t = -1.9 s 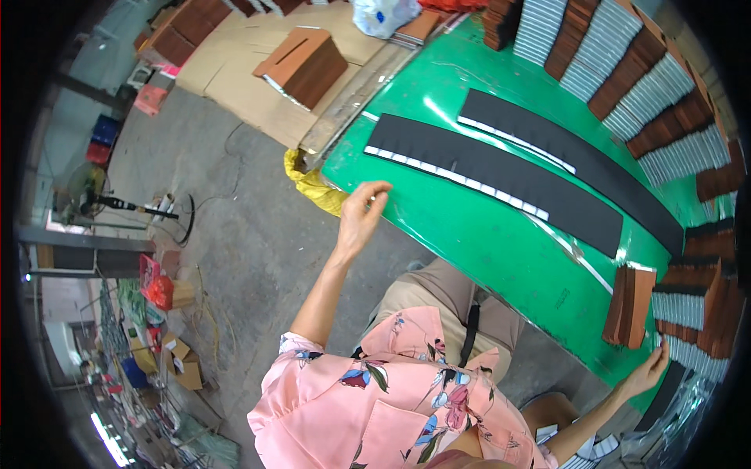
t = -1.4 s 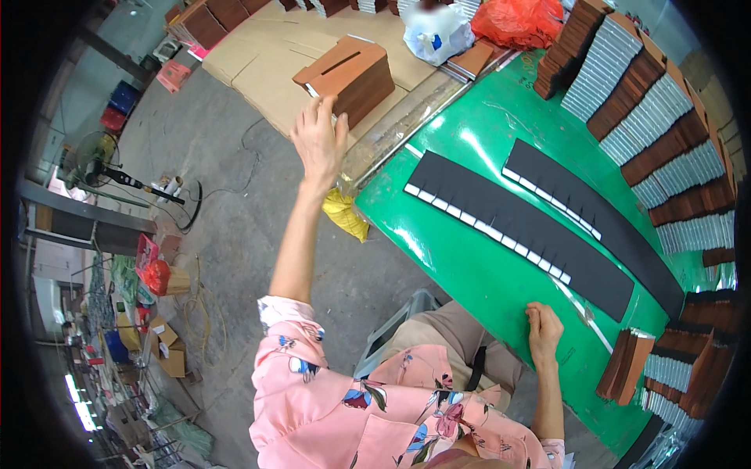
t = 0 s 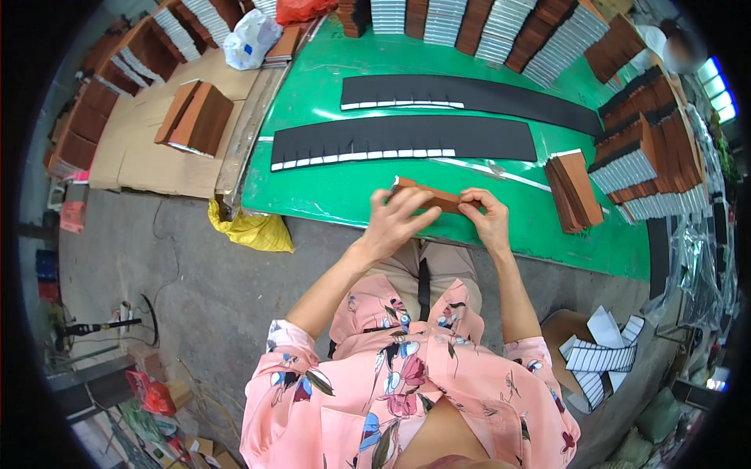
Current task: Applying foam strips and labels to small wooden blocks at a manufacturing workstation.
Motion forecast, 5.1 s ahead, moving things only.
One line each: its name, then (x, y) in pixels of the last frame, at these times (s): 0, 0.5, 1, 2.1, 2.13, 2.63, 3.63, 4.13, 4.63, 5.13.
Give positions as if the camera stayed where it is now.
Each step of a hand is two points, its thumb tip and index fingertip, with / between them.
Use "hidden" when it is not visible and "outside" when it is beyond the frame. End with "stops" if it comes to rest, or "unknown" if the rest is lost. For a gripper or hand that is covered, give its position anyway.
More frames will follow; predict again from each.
small black foam pad: hidden hidden hidden hidden hidden (451, 104) (460, 101) (441, 109) (420, 150) (411, 212)
left hand: (420, 220)/(436, 213) (394, 205)/(395, 181) (362, 139)/(363, 127) (432, 130)/(430, 106) (434, 130)/(432, 105) (424, 120)/(426, 100) (420, 118)/(424, 99) (428, 117)/(424, 104) (407, 156)/(401, 161) (403, 223)/(398, 220)
right hand: (462, 206)/(465, 199) (484, 166)/(482, 153) (464, 118)/(459, 103) (462, 113)/(443, 105) (463, 112)/(446, 105) (460, 112)/(444, 99) (449, 111)/(452, 96) (449, 128)/(447, 103) (440, 166)/(440, 140) (426, 219)/(423, 203)

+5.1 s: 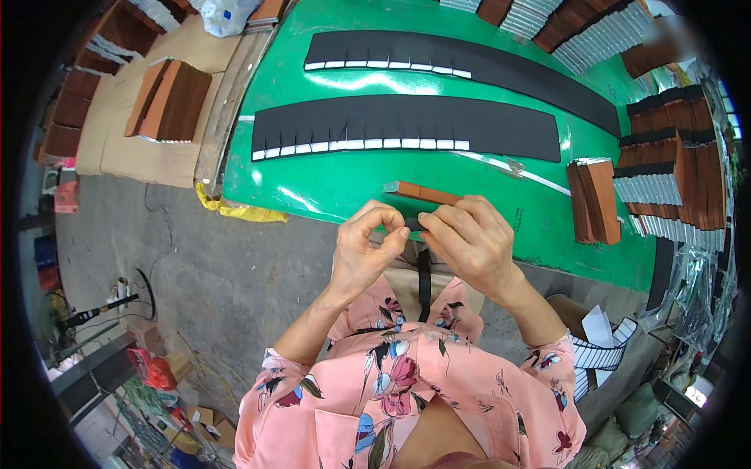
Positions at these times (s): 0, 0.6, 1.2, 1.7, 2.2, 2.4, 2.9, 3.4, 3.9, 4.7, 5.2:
small black foam pad: (414, 224) (494, 210) (487, 209) (485, 209) (484, 209) (484, 207) stops
left hand: (404, 234)/(399, 230) (390, 202)/(387, 174) (396, 196)/(398, 180) stops
right hand: (431, 234)/(430, 219) (494, 225)/(499, 210) (494, 219)/(495, 205) (492, 218)/(493, 204) (491, 218)/(492, 205) (491, 218)/(492, 204) (494, 225)/(501, 200) (490, 219)/(492, 202) (495, 214)/(494, 199) (492, 216)/(493, 199) (486, 214)/(490, 194)

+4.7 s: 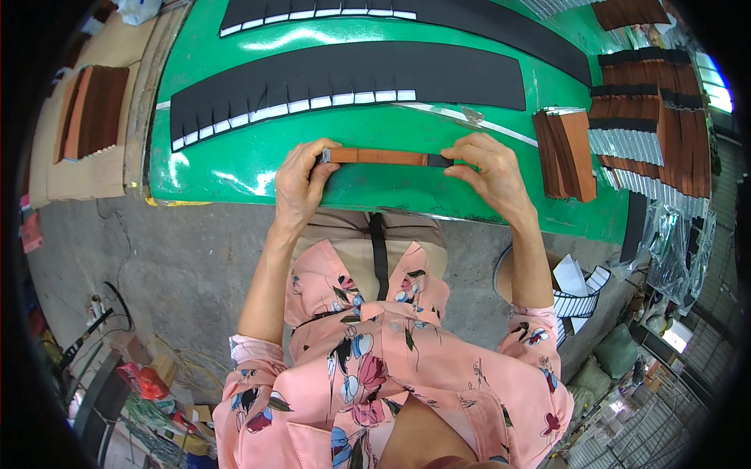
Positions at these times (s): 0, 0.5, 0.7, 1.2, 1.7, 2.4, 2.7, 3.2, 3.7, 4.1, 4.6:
tapered wooden block: (386, 157) (386, 155) (386, 153) (381, 143) (386, 158) (401, 156) stops
small black foam pad: (439, 161) (440, 159) (439, 156) (433, 137) (431, 161) (449, 161) (457, 162) stops
left hand: (337, 164)/(332, 145) (337, 162)/(332, 143) (337, 160)/(329, 142) (338, 143)/(328, 124) (339, 168)/(337, 148) (199, 158)/(184, 145) (187, 156)/(172, 144) (324, 136)/(329, 118) (327, 132)/(334, 114) stops
right hand: (448, 174)/(448, 155) (441, 172)/(445, 149) (441, 169)/(446, 146) (442, 155)/(439, 134) (447, 176)/(441, 153) (248, 135)/(235, 127) (295, 51)/(281, 42) (448, 106)/(419, 98) (440, 105)/(424, 95) (443, 108)/(436, 94) (444, 114)/(442, 76)

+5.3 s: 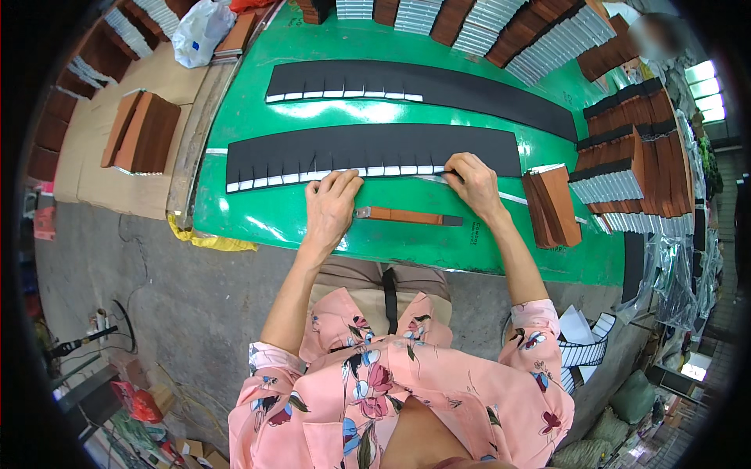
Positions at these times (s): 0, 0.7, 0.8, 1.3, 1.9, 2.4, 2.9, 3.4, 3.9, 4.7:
small black foam pad: (449, 171) (423, 212) (419, 219) (392, 241) (397, 241) (387, 214) (386, 214) (385, 212) (388, 210) (381, 205)
left hand: (351, 195)/(360, 181) (406, 220)/(408, 207) (405, 227)/(405, 218) (384, 246)/(380, 247) (357, 247)/(347, 222) (377, 224)/(374, 205) (377, 223)/(373, 207) (375, 218)/(371, 202) (371, 218)/(381, 207) (363, 212)/(383, 202)
right hand: (448, 178)/(449, 168) (438, 216)/(437, 208) (431, 222)/(431, 211) (405, 250)/(403, 238) (406, 249)/(405, 236) (396, 223)/(397, 208) (395, 224)/(395, 209) (396, 222)/(394, 206) (406, 226)/(393, 212) (448, 236)/(452, 224)

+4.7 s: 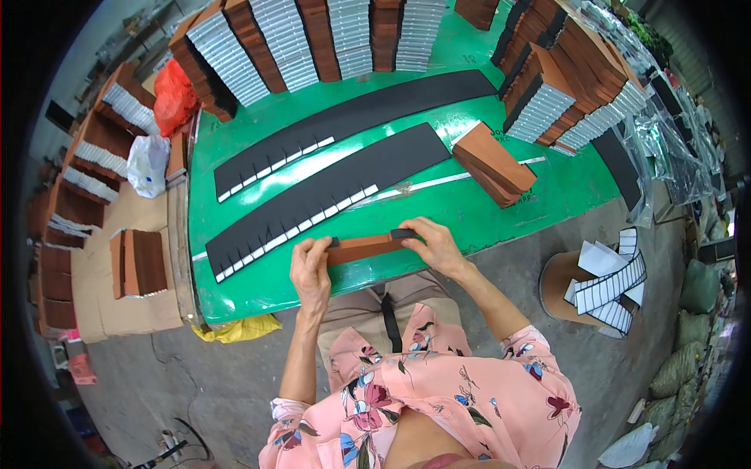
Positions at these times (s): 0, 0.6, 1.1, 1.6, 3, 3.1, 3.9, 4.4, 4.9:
tapered wooden block: (366, 247) (497, 150) (488, 160) (487, 188) (434, 241) (433, 241) (429, 245) (442, 238) (445, 234)
small black foam pad: (402, 233) hidden hidden hidden (467, 235) stops
small black foam pad: (332, 243) hidden hidden hidden (399, 251) stops
stack of wooden blocks: (493, 165) (493, 165) (484, 164) (489, 184) (427, 218) (426, 218) (423, 221) (435, 215) (433, 215)
left hand: (322, 255)/(330, 239) (424, 155)/(422, 136) (477, 119)/(462, 136) (480, 151)/(459, 140) (429, 247)/(396, 190) (428, 245)/(396, 190) (402, 218)/(387, 194) (388, 208)/(386, 191) (373, 220)/(370, 196)
right hand: (406, 240)/(403, 228) (535, 173)/(531, 168) (535, 187)/(518, 193) (532, 209)/(520, 195) (490, 206)/(469, 178) (492, 204)/(471, 176) (436, 199)/(452, 170) (369, 214)/(390, 176) (375, 219)/(395, 172)

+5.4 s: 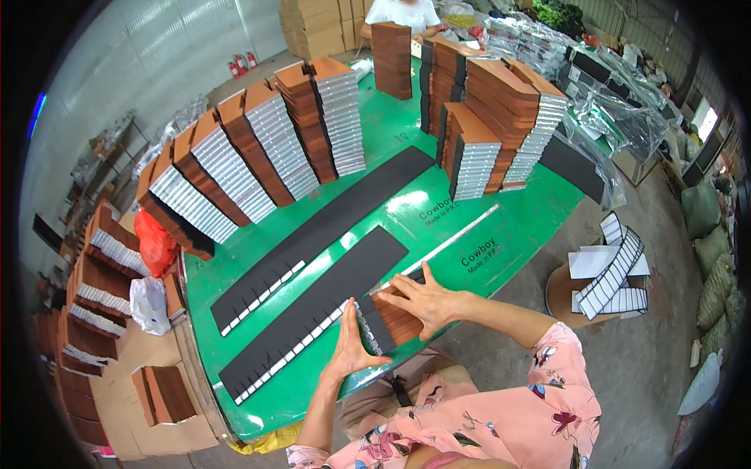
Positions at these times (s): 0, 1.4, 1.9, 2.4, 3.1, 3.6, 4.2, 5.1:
tapered wooden block: (405, 332) (405, 301) (410, 306) (406, 351) (382, 357) (413, 272) (471, 83) (473, 84)
stack of wooden blocks: (397, 313) (402, 302) (406, 303) (391, 322) (370, 331) (412, 275) (470, 109) (476, 107)
left hand: (391, 364)/(349, 302) (398, 333)/(360, 313) (377, 348)/(345, 303) (390, 362)/(352, 292) (389, 363)/(372, 318) (418, 286)/(395, 254) (461, 75)/(452, 96) (468, 75)/(462, 99)
right hand: (425, 341)/(380, 294) (414, 326)/(405, 309) (427, 338)/(424, 287) (408, 356)/(395, 285) (399, 359)/(377, 297) (444, 309)/(440, 253) (504, 91)/(476, 114) (512, 174)/(506, 163)

